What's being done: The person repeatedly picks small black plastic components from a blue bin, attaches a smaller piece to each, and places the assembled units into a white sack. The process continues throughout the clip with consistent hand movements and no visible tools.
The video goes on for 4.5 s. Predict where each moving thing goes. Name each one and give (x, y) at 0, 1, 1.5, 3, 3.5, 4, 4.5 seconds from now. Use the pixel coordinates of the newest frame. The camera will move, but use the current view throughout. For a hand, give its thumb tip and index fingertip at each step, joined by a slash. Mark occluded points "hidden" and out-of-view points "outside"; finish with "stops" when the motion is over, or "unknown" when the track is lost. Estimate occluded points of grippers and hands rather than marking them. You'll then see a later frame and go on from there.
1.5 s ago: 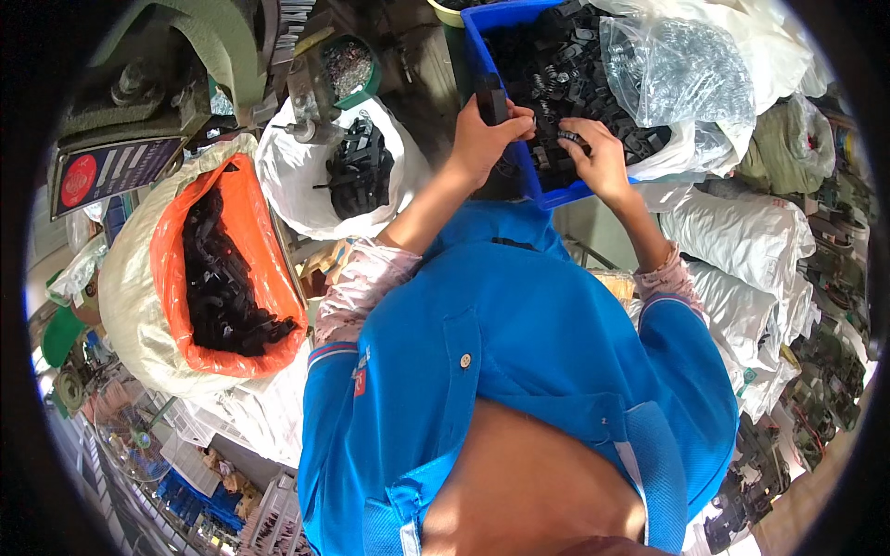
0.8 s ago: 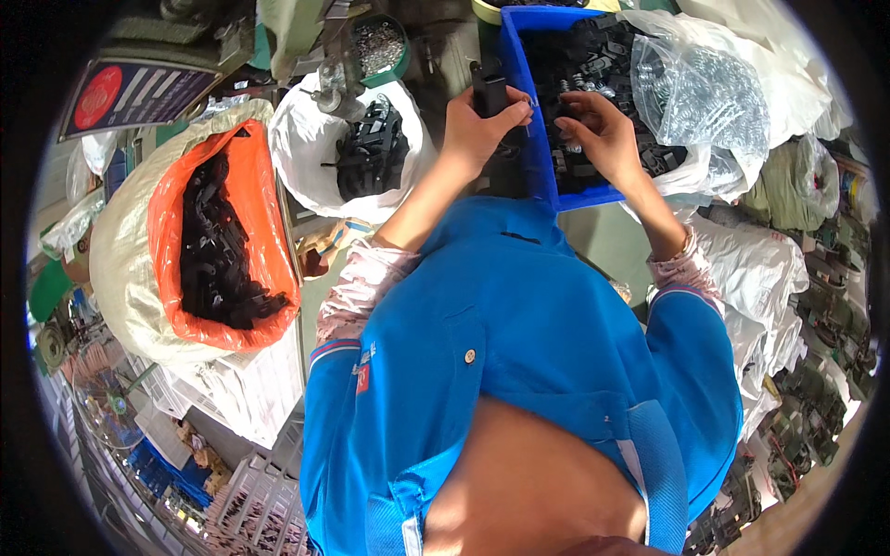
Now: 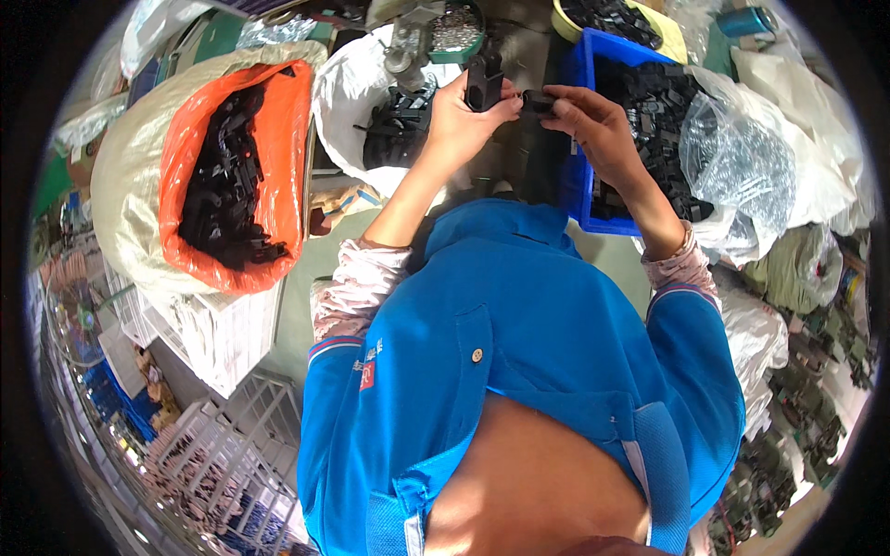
curved black plastic handle: (483, 86) (434, 156) (455, 159) (465, 88) (429, 100) (396, 90) (383, 61)
small black plastic block: (540, 103) (473, 75) (477, 96) (476, 72) hidden hidden hidden
small metal spring: (521, 100) (459, 92) hidden hidden hidden hidden hidden
black plastic lever piece: hidden hidden hidden (563, 18) (480, 67) (444, 66) (434, 47)
left hand: (516, 100)/(509, 87) (443, 124)/(447, 103) (476, 134)/(476, 109) (475, 100)/(458, 108) (440, 116)/(420, 115) (397, 105)/(395, 89) (380, 73)/(385, 43)
right hand: (561, 107)/(547, 90) (494, 65)/(480, 55) (489, 87)/(479, 81) (561, 25)/(567, 19) (489, 77)/(473, 55) (449, 79)/(435, 59) (433, 58)/(422, 36)

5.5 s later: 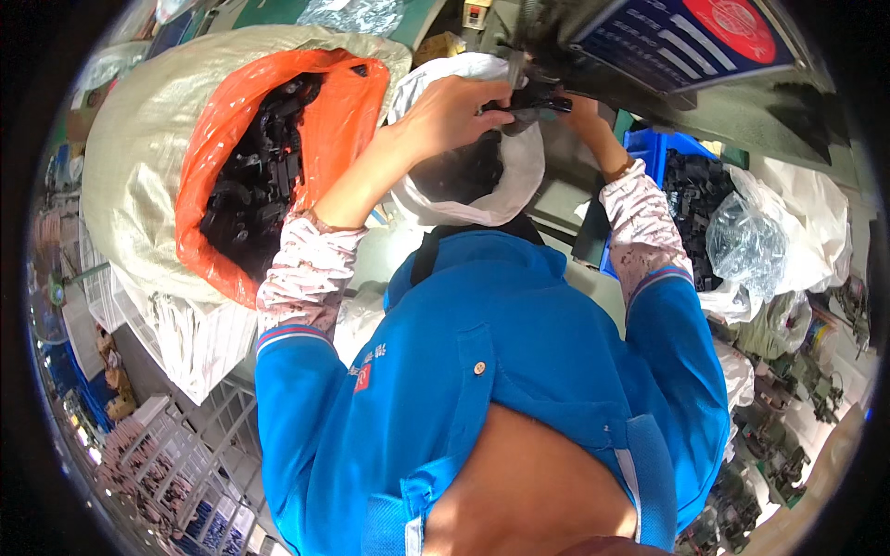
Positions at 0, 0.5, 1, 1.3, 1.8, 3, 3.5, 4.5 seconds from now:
curved black plastic handle: hidden hidden (310, 146) (337, 153) (457, 164) (641, 214) (652, 228) (646, 209)
small black plastic block: hidden hidden hidden hidden hidden (655, 246) (672, 250) (671, 231)
left hand: (511, 123)/(504, 106) (390, 123)/(373, 107) (322, 160)/(315, 163) (350, 168)/(341, 151) (459, 151)/(467, 137) (652, 234)/(650, 228) (660, 247)/(664, 236) (659, 228)/(660, 219)
right hand: (561, 110)/(553, 81) (576, 89)/(579, 82) (573, 89)/(567, 87) (554, 94)/(543, 91) (537, 142)/(538, 127) (649, 247)/(651, 239) (670, 247)/(663, 241) (690, 220)/(669, 214)

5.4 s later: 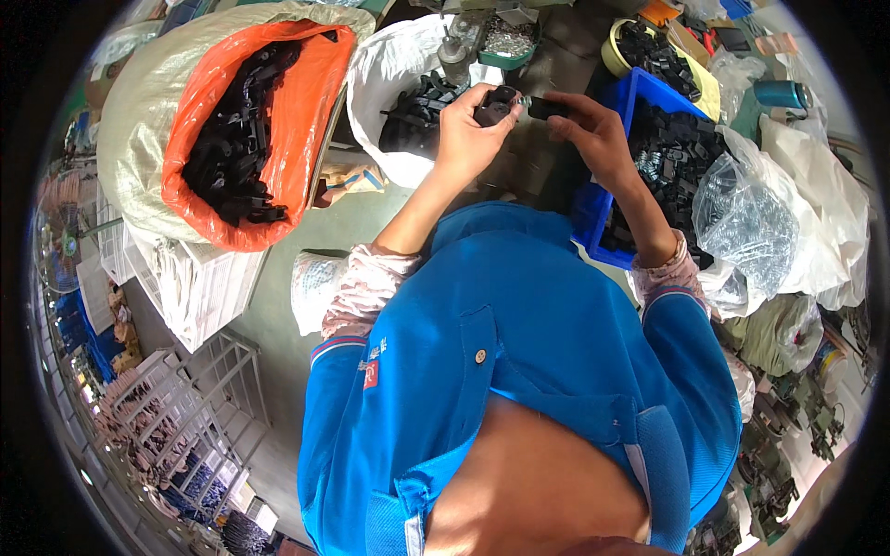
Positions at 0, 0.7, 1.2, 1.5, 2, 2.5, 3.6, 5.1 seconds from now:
curved black plastic handle: (494, 106) (476, 103) (486, 135) (479, 158) (492, 169) (503, 162) (502, 105) (441, 46)
small black plastic block: (545, 108) (535, 101) (551, 100) (560, 93) (538, 107) (532, 117) hidden hidden
small metal spring: (526, 103) (515, 103) (533, 103) (543, 100) (526, 122) hidden hidden hidden
black plastic lever piece: hidden hidden hidden hidden hidden hidden (613, 46) (483, 44)
left hand: (518, 110)/(512, 100) (507, 107)/(502, 105) (481, 97)/(508, 104) (505, 135)/(506, 123) (516, 150)/(521, 128) (529, 142)/(526, 124) (508, 122)/(491, 129) (431, 65)/(443, 34)
right hand: (553, 120)/(549, 102) (550, 108)/(542, 91) (570, 100)/(555, 89) (578, 89)/(564, 80) (555, 96)/(547, 91) (545, 116)/(539, 109) (616, 57)/(612, 42) (479, 55)/(476, 32)

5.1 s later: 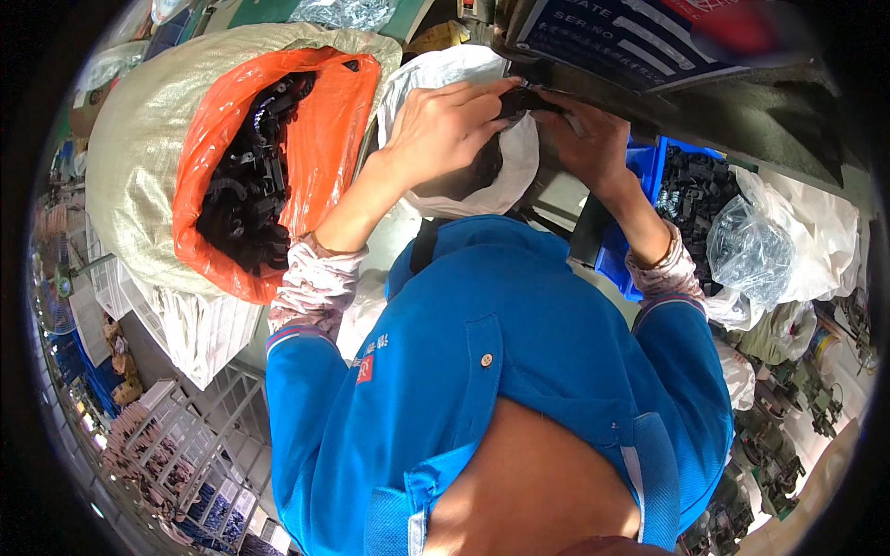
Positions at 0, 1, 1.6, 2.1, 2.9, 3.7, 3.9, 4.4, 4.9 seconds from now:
curved black plastic handle: (506, 104) (496, 97) (478, 112) hidden hidden hidden hidden hidden hidden
black plastic lever piece: (547, 104) (541, 98) (520, 98) hidden hidden hidden hidden hidden hidden
curved black plastic handle: hidden hidden hidden hidden (297, 167) (573, 163) (626, 207) (616, 196) (622, 224)
small black plastic block: hidden hidden hidden hidden hidden (672, 215) (641, 232) hidden hidden
left hand: (495, 123)/(509, 91) (492, 114)/(486, 95) (469, 129)/(464, 98) (244, 141)/(238, 155) (305, 165)/(279, 160) (591, 175)/(593, 158) (643, 230)/(645, 211) (632, 206)/(630, 203) (640, 200)/(638, 201)
right hand: (540, 114)/(541, 92) (557, 87)/(551, 64) (568, 78)/(566, 64) (564, 91)/(560, 81) (521, 112)/(523, 102) (668, 218)/(675, 210) (641, 244)/(642, 232) (642, 241)/(642, 229) (671, 234)/(670, 221)

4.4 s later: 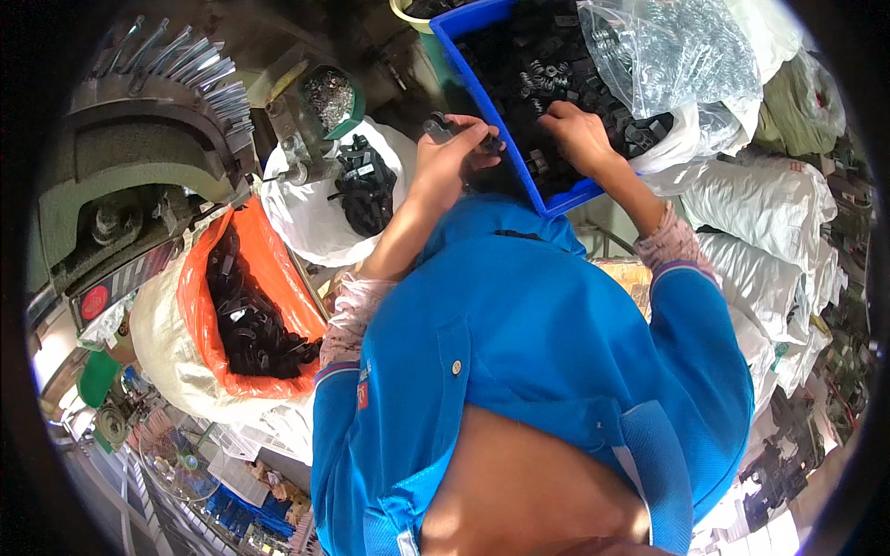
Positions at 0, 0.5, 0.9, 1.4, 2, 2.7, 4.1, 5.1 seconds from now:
curved black plastic handle: (456, 135) (490, 151) (472, 134) (469, 148) (463, 153) (452, 153) (448, 192) (446, 136)
small black plastic block: hidden hidden hidden (503, 137) (518, 127) (528, 92) (456, 107) (459, 115)
small metal spring: hidden (519, 119) (520, 114) (510, 119) (500, 125) (511, 102) (454, 130) hidden
left hand: (478, 128)/(481, 125) (483, 114)/(488, 115) (507, 139)/(492, 103) (502, 153)/(485, 111) (487, 140)/(485, 132) (442, 118)/(464, 111) (455, 163)/(451, 132) (461, 137)/(431, 128)
right hand: (559, 134)/(549, 123) (533, 119)/(525, 106) (534, 120)/(524, 100) (509, 137)/(490, 120) (541, 126)/(523, 118) (546, 82)/(523, 73) (463, 89)/(451, 88) (464, 105)/(461, 112)

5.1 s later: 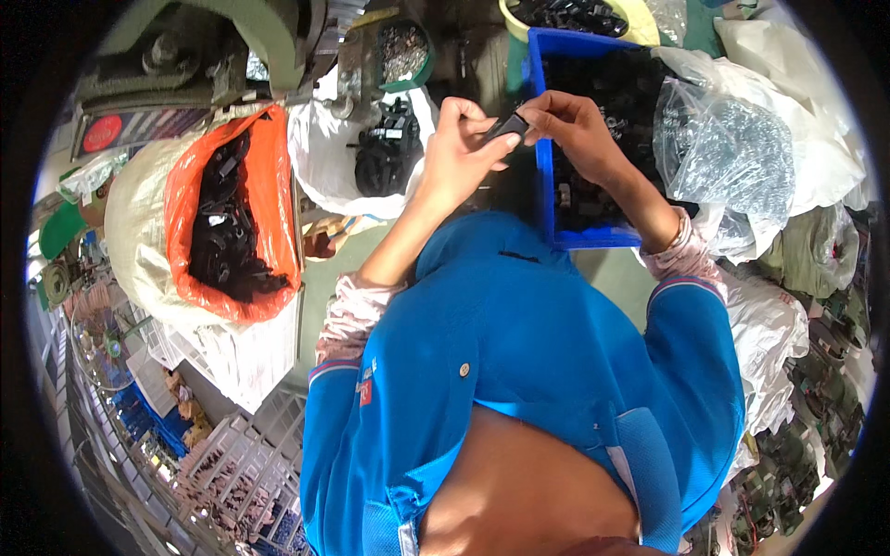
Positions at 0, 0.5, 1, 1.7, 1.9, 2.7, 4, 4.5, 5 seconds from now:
curved black plastic handle: (498, 133) (481, 125) (418, 124) (351, 132) (336, 130) (325, 104) (333, 108) (335, 161) hidden
small black plastic block: (519, 121) (492, 107) (421, 106) hidden hidden hidden hidden hidden hidden
black plastic lever piece: hidden (541, 4) (484, 73) (392, 103) (381, 98) (367, 88) (357, 89) hidden hidden
left hand: (511, 140)/(487, 121) (486, 134)/(470, 141) (430, 134)/(414, 144) (361, 149)/(344, 153) (344, 147)/(330, 151) (320, 124)/(317, 103) (331, 129)/(324, 116) (332, 169)/(316, 144) (223, 187)/(211, 211)
right hand: (528, 114)/(521, 119) (560, 3)/outside (488, 49)/(488, 50) (397, 108)/(394, 95) (381, 108)/(379, 95) (359, 103)/(354, 84) (442, 68)/(435, 48) (448, 40)/(450, 31) (397, 65)/(401, 59)

